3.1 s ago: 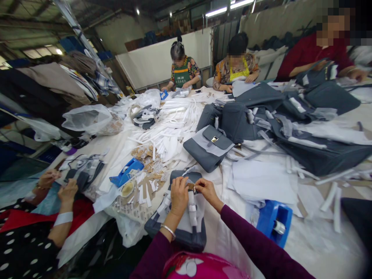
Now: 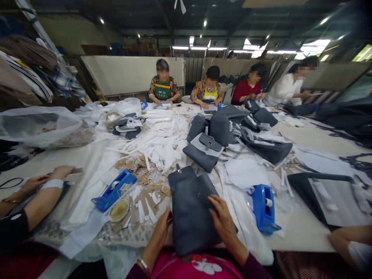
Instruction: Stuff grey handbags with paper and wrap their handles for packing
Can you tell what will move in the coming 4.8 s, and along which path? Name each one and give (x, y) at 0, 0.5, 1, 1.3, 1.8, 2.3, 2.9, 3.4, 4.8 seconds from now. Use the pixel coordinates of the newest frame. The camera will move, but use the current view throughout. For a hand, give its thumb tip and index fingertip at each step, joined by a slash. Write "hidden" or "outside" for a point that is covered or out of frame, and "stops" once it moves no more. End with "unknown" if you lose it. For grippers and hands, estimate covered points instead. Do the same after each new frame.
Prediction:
left hand: (170, 207)/(178, 208) (184, 200)/(179, 194) (175, 193)/(179, 193) (178, 193)/(179, 188) (175, 193)/(174, 191) (185, 234)/(183, 223) (178, 238)/(176, 221) (179, 219)/(173, 209) (186, 196)/(188, 188)
right hand: (211, 212)/(208, 200) (216, 206)/(216, 199) (184, 189)/(179, 179) (181, 191)/(178, 188) (180, 189)/(176, 188) (180, 190)/(179, 188) (177, 190)/(177, 189) (179, 191)/(179, 190) (213, 193)/(212, 187)

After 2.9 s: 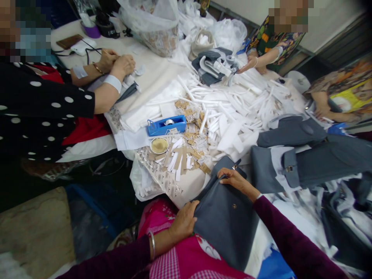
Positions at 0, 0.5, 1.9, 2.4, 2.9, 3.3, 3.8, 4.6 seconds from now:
dark grey flap handbag: (227, 218) (225, 215) (232, 215) (242, 222) (233, 211) (237, 211) (234, 212) (228, 206)
left hand: (195, 220)/(199, 203) (203, 204)/(201, 187) (222, 192)/(229, 187) (247, 196)/(245, 186) (242, 188)/(238, 186) (243, 187)/(242, 185) (247, 195)/(242, 188) (245, 192)/(236, 183)
right hand: (221, 182)/(221, 180) (217, 179)/(217, 178) (259, 226)/(258, 216) (266, 229)/(260, 213) (246, 206)/(244, 204) (254, 207)/(247, 204) (254, 214)/(247, 208) (228, 228)/(230, 225)

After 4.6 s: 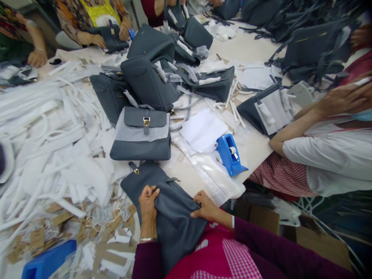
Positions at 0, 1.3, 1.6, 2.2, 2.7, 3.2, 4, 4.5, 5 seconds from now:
dark grey flap handbag: (170, 217) outside outside outside outside outside outside outside (177, 276)
left hand: (159, 190)/(150, 197) (142, 217)/(133, 210) (138, 224)/(131, 214) (143, 223)/(149, 213) (154, 217)/(144, 205) (155, 218)/(144, 209) (150, 217)/(152, 204) (171, 213)/(162, 201) (168, 209)/(160, 198)
right hand: (191, 217)/(192, 206) (178, 193)/(165, 187) (180, 194)/(164, 189) (164, 202)/(161, 199) (163, 207)/(153, 202) (162, 208)/(144, 205) (152, 202)/(149, 203) (160, 199)/(152, 200) (164, 195)/(157, 189)

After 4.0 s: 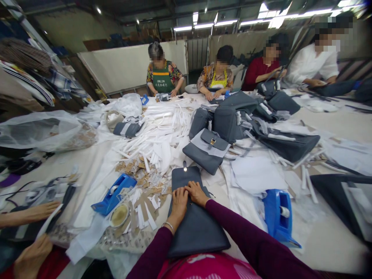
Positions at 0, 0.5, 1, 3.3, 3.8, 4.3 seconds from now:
dark grey flap handbag: (195, 216) (195, 214) (212, 209) (252, 191) stops
left hand: (182, 200)/(187, 193) (197, 211)/(195, 197) (194, 208)/(193, 195) unknown
right hand: (188, 193)/(185, 192) (194, 195)/(188, 192) (198, 194)/(195, 187) (250, 176)/(257, 170) unknown

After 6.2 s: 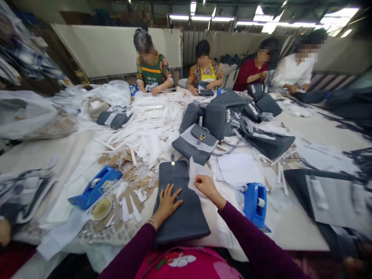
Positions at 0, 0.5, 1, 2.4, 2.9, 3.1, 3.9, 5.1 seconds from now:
white tissue paper sheet: (199, 176) (176, 193) (172, 186) (175, 194) (176, 194) (176, 194) (176, 196) (176, 197)
right hand: (195, 185)/(193, 187) (175, 195)/(173, 192) (184, 201)/(180, 202) (170, 204)/(167, 191) (176, 192)/(178, 183) (175, 192)/(180, 183) (175, 192)/(181, 184) (180, 185)/(178, 184)

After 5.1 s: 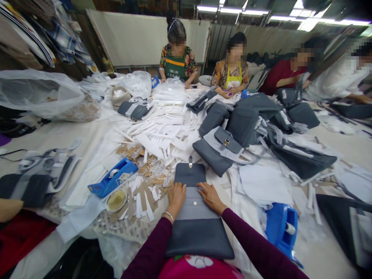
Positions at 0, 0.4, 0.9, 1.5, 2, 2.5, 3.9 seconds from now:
dark grey flap handbag: (196, 215) (196, 215) (197, 216) (197, 230) stops
white tissue paper sheet: (195, 203) (195, 203) (195, 204) (200, 211) (191, 215) stops
left hand: (184, 186)/(182, 188) (184, 191)/(187, 184) (199, 212)/(198, 196) (199, 214)/(198, 198) (185, 211)/(180, 191) (183, 210)/(181, 191) (180, 211)/(181, 192)
right hand: (199, 190)/(197, 188) (198, 191)/(196, 189) (199, 177)/(195, 171) (195, 191)/(193, 189) (196, 209)/(196, 206) (196, 205)/(195, 205) (196, 210)/(192, 209)

